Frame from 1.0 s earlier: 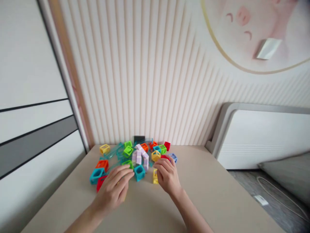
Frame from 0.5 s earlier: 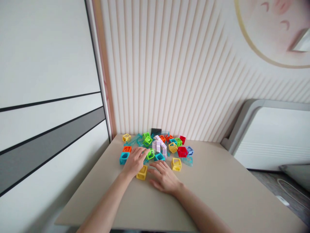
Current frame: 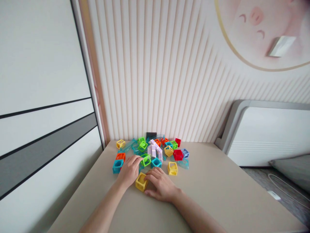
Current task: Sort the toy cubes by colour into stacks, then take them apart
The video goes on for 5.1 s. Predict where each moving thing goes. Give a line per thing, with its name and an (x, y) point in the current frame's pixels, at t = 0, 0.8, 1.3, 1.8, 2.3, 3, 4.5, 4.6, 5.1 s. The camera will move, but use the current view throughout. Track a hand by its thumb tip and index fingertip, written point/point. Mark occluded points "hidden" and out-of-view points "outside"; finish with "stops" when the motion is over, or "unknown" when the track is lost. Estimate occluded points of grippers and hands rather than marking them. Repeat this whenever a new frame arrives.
yellow toy cube: (141, 182) (155, 167) (154, 165) (151, 165) (153, 167) (150, 173) (154, 174) (156, 177) (153, 177)
yellow toy cube: (172, 168) (172, 168) (172, 168) (172, 168) (172, 169) (166, 160) (165, 161) (162, 163) (160, 165)
left hand: (137, 162)/(145, 158) (148, 170)/(152, 164) (146, 168)/(150, 157) (149, 170)/(148, 157) (152, 174)/(153, 161) (144, 175)/(153, 166) (151, 174)/(154, 163) (153, 176)/(154, 162) (150, 175)/(153, 162)
right hand: (144, 195)/(143, 181) (158, 173)/(158, 172) (157, 175)/(154, 168) (178, 158)/(176, 152) (172, 170)/(171, 155) (167, 160)/(163, 158) (164, 165)/(167, 157) (162, 168)/(163, 159) (164, 168)/(163, 165)

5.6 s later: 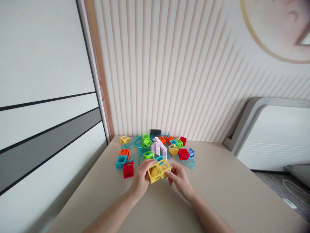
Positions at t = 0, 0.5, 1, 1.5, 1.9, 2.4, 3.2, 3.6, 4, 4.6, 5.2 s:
yellow toy cube: (154, 173) (153, 173) (155, 175) (163, 172) (158, 183) (153, 175) stops
yellow toy cube: (164, 168) (162, 167) (165, 172) (172, 165) (166, 172) (159, 166) stops
left hand: (150, 169)/(157, 161) (151, 168)/(157, 162) (156, 174)/(160, 166) (160, 178)/(164, 163) (159, 170)/(164, 166) (154, 165)/(158, 162) (154, 164)/(157, 160) stops
right hand: (165, 170)/(168, 174) (166, 175)/(164, 163) (162, 182)/(161, 163) (173, 167)/(168, 157) (166, 178)/(164, 161) (164, 168)/(160, 156) (175, 156)/(172, 150) (176, 156)/(171, 148) (176, 155)/(172, 150) (174, 153)/(174, 152) (175, 149)/(177, 151)

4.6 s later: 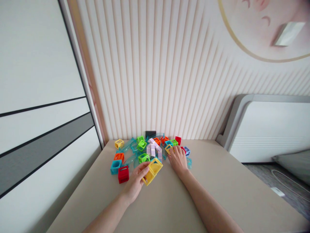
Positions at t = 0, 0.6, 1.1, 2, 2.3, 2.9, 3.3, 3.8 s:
yellow toy cube: (148, 177) (148, 176) (145, 171) (144, 172) (145, 171) (146, 180) (144, 179) (147, 180)
yellow toy cube: (155, 166) (155, 166) (148, 159) (146, 159) (148, 160) (147, 166) (145, 165) (151, 170)
yellow toy cube: (169, 150) (168, 148) (166, 150) (158, 164) (159, 162) (157, 168) (155, 167) (162, 172)
left hand: (149, 167)/(151, 164) (148, 166)/(150, 163) (142, 163)/(144, 159) (141, 163)/(143, 157) (144, 163)/(144, 157) (153, 173)/(150, 162) (152, 172)/(147, 159) (156, 180)/(152, 164)
right hand: (169, 153)/(169, 152) (169, 149)/(171, 151) (169, 155)/(169, 152) (159, 168)/(159, 157) (160, 166)/(161, 155) (163, 168)/(157, 160) (159, 173)/(155, 159) (159, 172)/(155, 161)

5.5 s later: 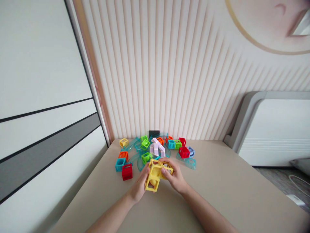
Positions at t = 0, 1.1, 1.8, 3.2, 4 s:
yellow toy cube: (153, 184) (149, 176) (152, 176) (154, 172) (153, 173)
yellow toy cube: (155, 170) (149, 162) (152, 163) stops
yellow toy cube: (167, 171) (160, 163) (164, 164) stops
left hand: (149, 167)/(155, 162) (152, 166)/(150, 158) (151, 170)/(149, 155) (124, 143)/(124, 139) (120, 138)/(121, 137)
right hand: (162, 169)/(159, 162) (156, 170)/(160, 153) (158, 172)/(165, 153) stops

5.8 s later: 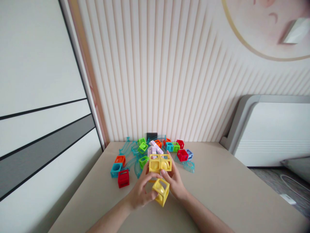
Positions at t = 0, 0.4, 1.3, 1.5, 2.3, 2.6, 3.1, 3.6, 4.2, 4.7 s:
yellow toy cube: hidden hidden (146, 165) (147, 168) (147, 170) (144, 175) (146, 179) (146, 179) (145, 179) (147, 176)
yellow toy cube: (155, 164) (142, 155) (140, 155) (144, 156) (147, 157) (144, 161) (145, 166) (145, 166) (144, 166) (146, 162)
yellow toy cube: (166, 162) (153, 151) (150, 150) (154, 151) (158, 157) (155, 162) (157, 165) (156, 165) (156, 165) (157, 160)
yellow toy cube: hidden (153, 176) (162, 161) (161, 163) (158, 170) (154, 175) (157, 178) (156, 179) (156, 179) (158, 174)
right hand: (163, 169)/(167, 151) (165, 177)/(165, 156) (164, 165)/(166, 155) (162, 168)/(165, 158) (161, 169)/(155, 160) (158, 173)/(156, 162) (158, 175)/(156, 165) (159, 175)/(157, 166) (157, 176)/(156, 169) (161, 168)/(155, 163)

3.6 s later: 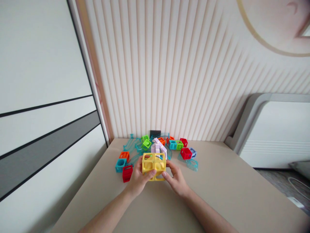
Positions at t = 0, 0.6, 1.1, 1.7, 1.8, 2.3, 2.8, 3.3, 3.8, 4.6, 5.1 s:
yellow toy cube: (149, 175) (149, 175) (150, 173) (150, 173) (150, 173) (152, 174) (154, 176) (153, 178) (154, 178) (156, 183) (157, 184)
yellow toy cube: (148, 162) (148, 162) (150, 159) (150, 158) (149, 159) (151, 161) (150, 162) (150, 164) (150, 164) (154, 168) (155, 169)
yellow toy cube: (160, 162) (159, 162) (160, 157) (160, 158) (160, 158) (161, 158) (161, 159) (161, 160) (161, 160) (165, 165) (165, 165)
yellow toy cube: (159, 175) (159, 175) (162, 171) (161, 172) (161, 172) (163, 171) (164, 172) (164, 174) (164, 174) (167, 180) (168, 180)
left hand: (156, 170)/(150, 159) (155, 169)/(150, 159) (151, 164)/(152, 155) (152, 163)/(152, 155) (151, 163)/(150, 152) (157, 176)/(148, 153) (153, 179)/(153, 157) (154, 180)/(154, 158) (154, 180)/(154, 158) (157, 185)/(156, 162) (158, 184)/(157, 163)
right hand: (162, 172)/(160, 163) (160, 173)/(159, 166) (164, 165)/(158, 160) (162, 167)/(158, 161) (164, 166)/(158, 161) (165, 163)/(160, 162) (166, 163)/(160, 163) (165, 165)/(160, 163) (165, 165)/(159, 162) (164, 169)/(161, 156) (164, 169)/(160, 156)

